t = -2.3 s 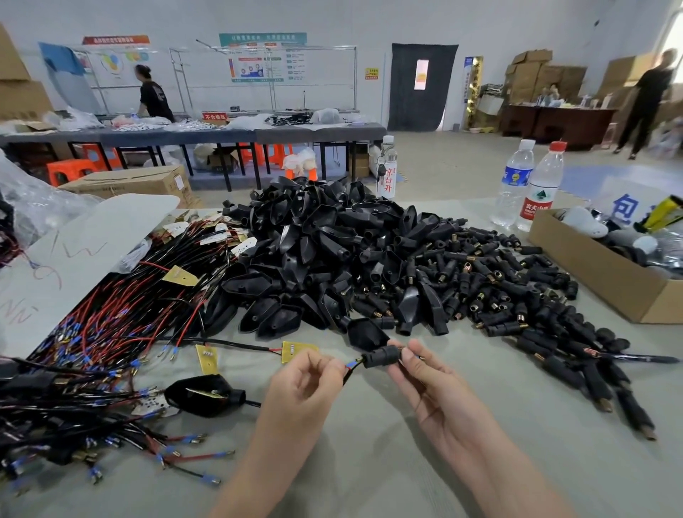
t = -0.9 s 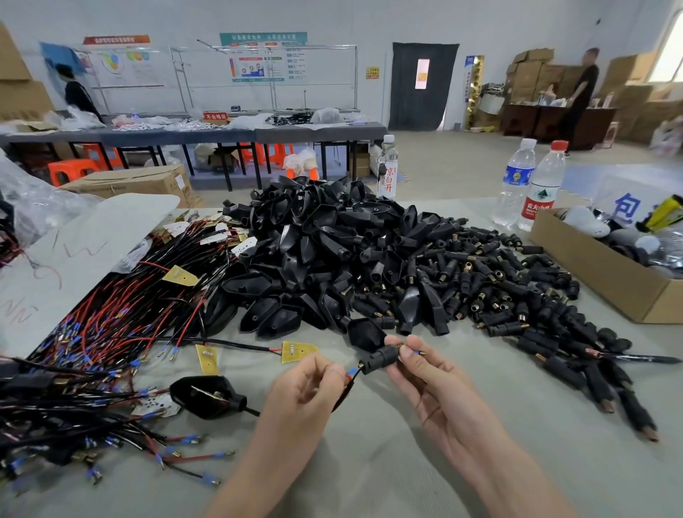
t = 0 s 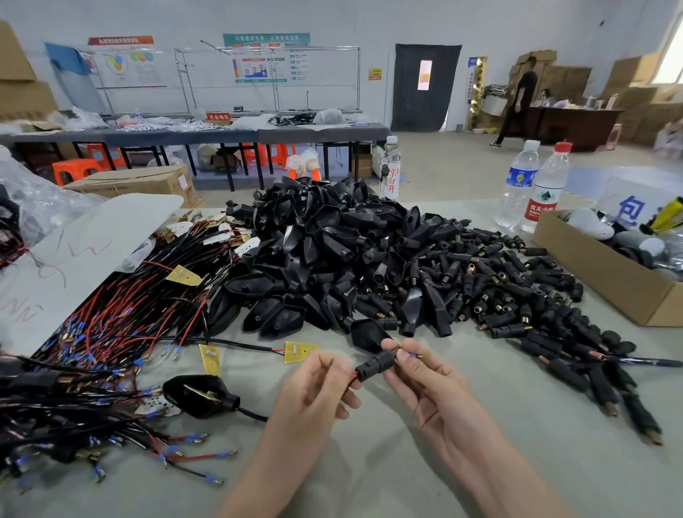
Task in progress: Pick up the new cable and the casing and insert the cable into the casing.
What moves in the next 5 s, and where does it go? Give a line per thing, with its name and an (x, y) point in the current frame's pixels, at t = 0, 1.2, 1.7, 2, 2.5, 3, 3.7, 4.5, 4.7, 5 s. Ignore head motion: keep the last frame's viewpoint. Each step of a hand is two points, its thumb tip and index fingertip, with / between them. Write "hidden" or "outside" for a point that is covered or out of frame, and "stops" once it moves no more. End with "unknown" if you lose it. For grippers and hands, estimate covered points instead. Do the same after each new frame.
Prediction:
black rubber stem connector: (376, 365) (372, 365) (374, 367) (374, 369) (389, 364) (390, 361) (380, 369) (346, 376) (349, 378) (361, 379)
black plastic lamp casing: (198, 395) (198, 395) (198, 395) (198, 395) (198, 395) (205, 395) (230, 395) (284, 398) (297, 399) (316, 399)
black and red cable with LED board: (256, 417) (252, 419) (251, 428) (246, 428) (346, 389) (350, 381) (349, 378) (407, 355) (404, 358) (432, 351)
left hand: (344, 361)/(352, 381) (341, 364)/(345, 376) (349, 372)/(348, 383) (350, 375)/(351, 382) (353, 390)/(353, 389) (351, 387)/(350, 389) (345, 382)/(345, 390) (342, 386)/(335, 387) (346, 389)/(341, 383) (358, 401)/(346, 365)
right hand: (400, 359)/(396, 345) (393, 364)/(388, 350) (395, 361)/(388, 342) (398, 356)/(383, 349) (426, 339)/(412, 338) (429, 337)/(424, 335) (413, 351)/(404, 337) (449, 335)/(441, 324) (438, 337)/(423, 326) (370, 381)/(362, 368)

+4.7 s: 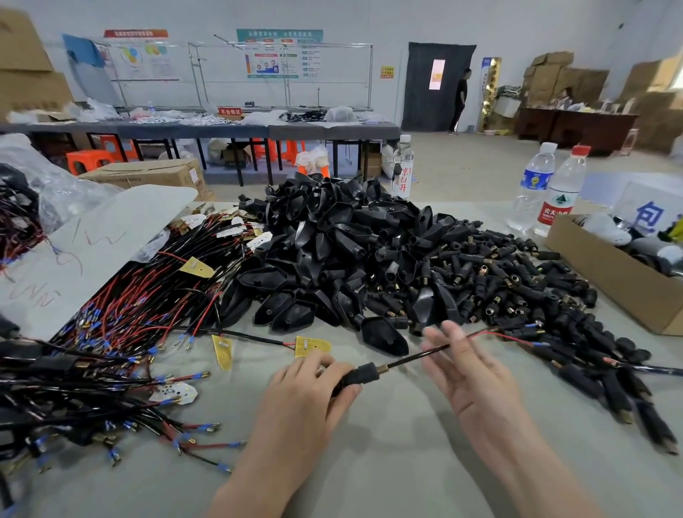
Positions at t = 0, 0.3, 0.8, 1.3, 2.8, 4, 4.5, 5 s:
black rubber stem connector: (361, 375) (372, 376) (388, 365) (388, 359) (409, 381) (384, 364) (386, 364) (379, 367)
black plastic lamp casing: (316, 391) (336, 392) (342, 381) (344, 370) (360, 395) (340, 383) stops
black and red cable with LED board: (416, 357) (445, 351) (458, 346) (463, 344) (489, 360) (471, 344) (465, 344) (464, 347)
left hand: (358, 385)/(352, 379) (369, 398)/(358, 362) (355, 390)/(349, 342) (352, 380)/(350, 341) (388, 413)/(384, 362) (366, 391)/(355, 350) (365, 391)/(355, 351) (370, 389)/(356, 344)
right hand: (451, 337)/(436, 326) (381, 378)/(374, 365) (400, 369)/(389, 349) (403, 358)/(390, 342) (416, 344)/(423, 385) (424, 344)/(423, 342) (406, 357)/(402, 345) (404, 356)/(396, 350)

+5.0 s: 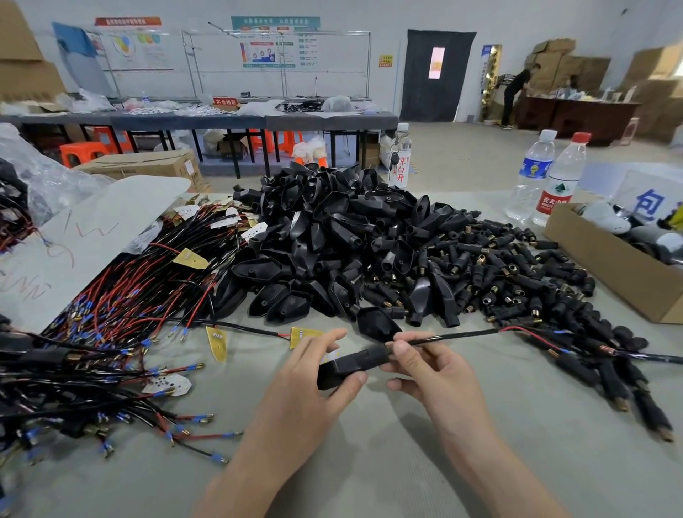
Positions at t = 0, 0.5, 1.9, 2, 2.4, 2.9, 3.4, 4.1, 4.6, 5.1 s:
black rubber stem connector: (374, 357) (380, 355) (30, 298) outside hidden hidden hidden hidden hidden hidden
black plastic lamp casing: (333, 373) (336, 371) outside hidden hidden hidden hidden hidden hidden hidden
black and red cable with LED board: (459, 335) (469, 336) (118, 312) hidden hidden hidden hidden hidden hidden hidden
black plastic lamp casing: (378, 324) (378, 324) (378, 324) (378, 324) (378, 324) (373, 321) (391, 325) (415, 356) (438, 338) (434, 335)
black and red cable with LED board: hidden hidden hidden hidden hidden hidden (210, 238) (315, 336) (323, 329) (325, 334)
left hand: (364, 379)/(351, 334) (366, 379)/(357, 343) outside outside (114, 324)/(142, 302) (215, 280)/(216, 293) (213, 210)/(207, 220) (338, 343)/(336, 355) (343, 334)/(347, 342) (361, 341)/(363, 341)
right hand: (398, 346)/(391, 340) (423, 330)/(412, 340) (73, 362)/(84, 341) (18, 379)/(27, 354) (265, 345)/(255, 330) (364, 326)/(381, 297) (370, 334)/(385, 309) (410, 330)/(395, 323) (449, 321)/(441, 304) (450, 321)/(426, 308)

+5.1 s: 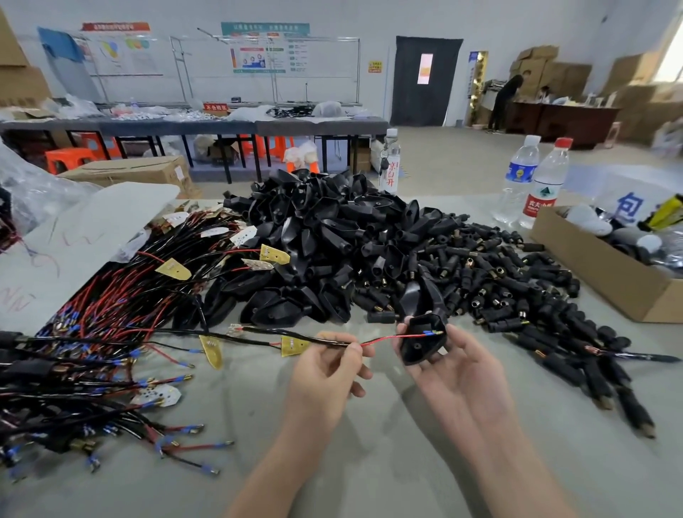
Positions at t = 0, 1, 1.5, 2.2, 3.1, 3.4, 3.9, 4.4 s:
black plastic lamp casing: (423, 339) (400, 338) (394, 339) (390, 341) (372, 351) (344, 331) (336, 336) (338, 340)
black and red cable with LED board: (315, 340) (304, 342) (294, 343) (291, 344) (314, 341) (382, 321) (424, 325) (425, 341)
left hand: (351, 346)/(354, 346) (343, 342)/(350, 342) (338, 339)/(343, 336) (342, 336)/(352, 332) (356, 346)/(355, 334) (323, 328)/(333, 320) (326, 340)/(332, 332) (314, 331)/(315, 312)
right hand: (438, 324)/(415, 312) (415, 333)/(405, 315) (408, 338)/(399, 322) (398, 340)/(398, 324) (411, 327)/(385, 329) (448, 323)/(423, 326) (520, 328)/(492, 323) (531, 333)/(503, 327)

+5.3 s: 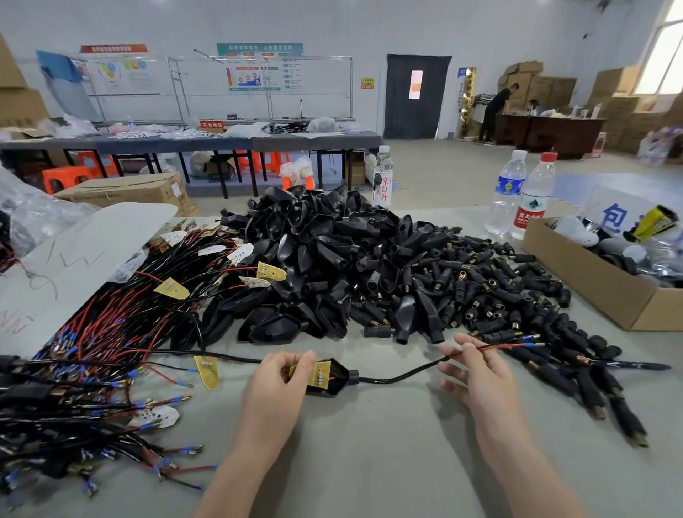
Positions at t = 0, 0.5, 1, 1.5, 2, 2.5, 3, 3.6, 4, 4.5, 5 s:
black plastic lamp casing: (326, 378) (335, 376) (322, 373) (231, 377) stops
black and red cable with LED board: (411, 373) (424, 371) (425, 369) (360, 375) (298, 412) (288, 414) (287, 415) (294, 419) (295, 419) (289, 418) (341, 406)
black rubber stem connector: (378, 331) (378, 331) (378, 331) (378, 331) (378, 331) (378, 331) (379, 344) (428, 357) (421, 362) (381, 377) (390, 376)
left hand: (309, 351)/(311, 365) (301, 355)/(314, 358) (289, 360)/(300, 350) (356, 369)/(359, 350) (378, 376)/(378, 389) (365, 369)/(368, 376) (364, 371)/(357, 394) (369, 374)/(364, 403) (370, 375)/(363, 398) (350, 357)/(359, 382) (343, 348)/(349, 345)
right hand: (465, 345)/(452, 339) (493, 347)/(476, 336) (495, 350)/(485, 337) (412, 346)/(403, 337) (385, 359)/(379, 348) (407, 338)/(392, 324) (389, 348)/(380, 338) (423, 363)/(411, 354) (422, 374)/(409, 359) (400, 379)/(387, 361) (409, 375)/(394, 366)

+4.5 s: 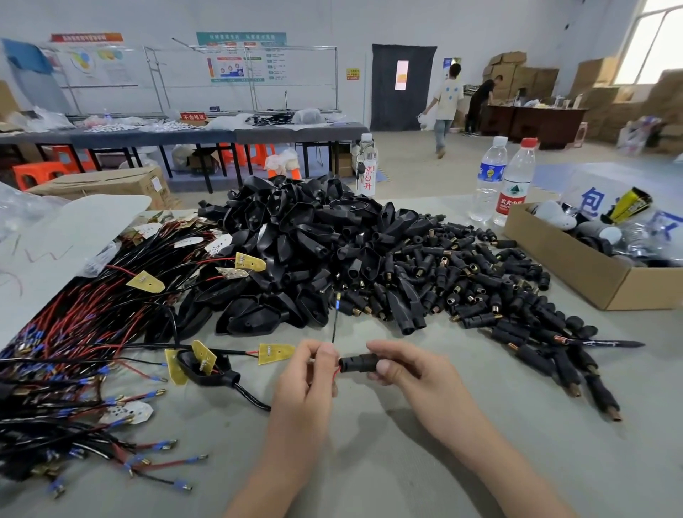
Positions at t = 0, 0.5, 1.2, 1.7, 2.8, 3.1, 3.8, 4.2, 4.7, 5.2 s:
black and red cable with LED board: (265, 407) (319, 394) (263, 390) (265, 388) (261, 384) (259, 385) (260, 388) (259, 393) (257, 399) (254, 409)
black rubber stem connector: (360, 363) (369, 362) (378, 364) (379, 363) (381, 359) (380, 360) (376, 361) (374, 358) (372, 361) (358, 359)
left hand: (327, 344)/(337, 368) (320, 335)/(326, 332) (343, 393)/(332, 412) (347, 394)/(336, 418) (332, 370)/(353, 385) (329, 361)/(349, 377) (335, 350)/(325, 387) (339, 353)/(340, 366) (349, 362)/(341, 367) (331, 362)/(330, 376)
right hand: (380, 365)/(366, 347) (389, 360)/(374, 352) (397, 356)/(385, 348) (397, 357)/(385, 349) (399, 353)/(387, 344) (399, 353)/(387, 343) (398, 354)/(385, 344) (394, 353)/(383, 343) (391, 356)/(382, 345) (384, 358)/(375, 342)

